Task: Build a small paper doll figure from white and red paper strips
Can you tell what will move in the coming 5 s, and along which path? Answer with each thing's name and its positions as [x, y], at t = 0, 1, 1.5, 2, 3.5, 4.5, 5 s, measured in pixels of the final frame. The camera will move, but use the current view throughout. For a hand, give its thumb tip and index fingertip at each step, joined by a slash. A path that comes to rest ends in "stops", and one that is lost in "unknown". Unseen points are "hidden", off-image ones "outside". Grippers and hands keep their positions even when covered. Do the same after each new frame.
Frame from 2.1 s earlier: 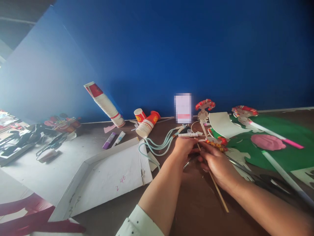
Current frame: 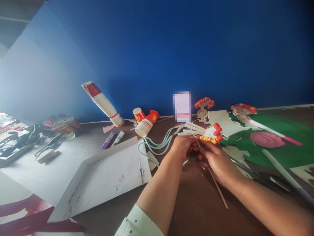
thin wooden stick: hidden [213, 175] [215, 174] [219, 174] stops
white paper doll with red and yellow headdress: [206, 133] [205, 134] [205, 132] [204, 130] [200, 131] stops
left hand: [200, 136]/[198, 140] [203, 133]/[194, 138] [201, 134]/[197, 139] [196, 136]/[197, 136] [199, 137]/[198, 135] stops

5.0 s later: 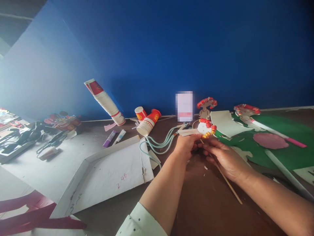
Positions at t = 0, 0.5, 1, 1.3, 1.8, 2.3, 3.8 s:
thin wooden stick: [221, 172] [221, 170] [221, 170] [221, 171] [221, 171] [221, 171] [225, 149]
white paper doll with red and yellow headdress: [202, 129] [204, 129] [204, 129] [202, 128] [201, 129] [200, 128] [194, 128]
right hand: [200, 144]/[200, 140] [202, 143]/[200, 138] [202, 143]/[201, 138] [201, 143]/[200, 136] [201, 143]/[200, 136] [201, 143]/[199, 135] [207, 128]/[204, 123]

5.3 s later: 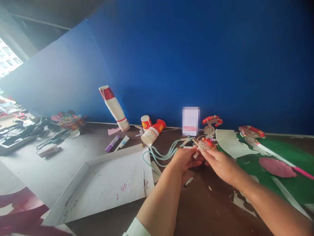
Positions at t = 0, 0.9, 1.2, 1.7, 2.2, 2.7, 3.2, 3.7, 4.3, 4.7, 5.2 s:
thin wooden stick: [216, 172] [221, 183] [222, 183] [220, 182] [218, 181] [218, 180] [218, 179] [219, 180] [222, 182] stops
white paper doll with red and yellow headdress: [202, 146] [207, 148] [207, 147] [209, 148] [210, 147] [211, 148] [212, 147] [211, 147] [212, 150] [209, 148] [207, 148]
left hand: [198, 147]/[201, 150] [195, 151]/[196, 151] [196, 151]/[194, 149] [195, 149]/[194, 149] [192, 148]/[195, 147] [196, 148]/[198, 149] [197, 148]/[198, 149] [197, 148]/[197, 149] [198, 150]/[199, 150] stops
right hand: [201, 150]/[200, 159] [199, 159]/[196, 151] [200, 158]/[197, 150] [200, 158]/[196, 149] [200, 157]/[196, 148] [200, 156]/[195, 147] [200, 156]/[196, 147] [200, 157]/[195, 147] [201, 158]/[195, 149] stops

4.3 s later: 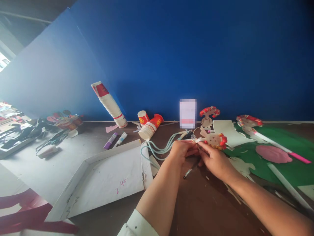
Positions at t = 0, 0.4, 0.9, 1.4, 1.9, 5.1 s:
thin wooden stick: [219, 172] [220, 174] [220, 173] [221, 173] [221, 173] [217, 178]

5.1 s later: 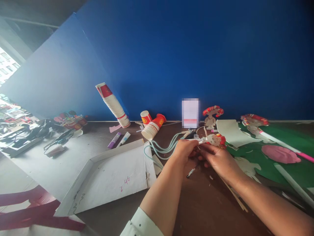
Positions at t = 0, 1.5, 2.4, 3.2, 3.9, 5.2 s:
thin wooden stick: [221, 178] [222, 179] [215, 180] [217, 177] [213, 181] [215, 178]
right hand: [199, 149]/[194, 146] [201, 149]/[197, 143] [198, 154]/[198, 145] [199, 152]/[195, 142] [197, 155]/[196, 147] [199, 151]/[197, 142]

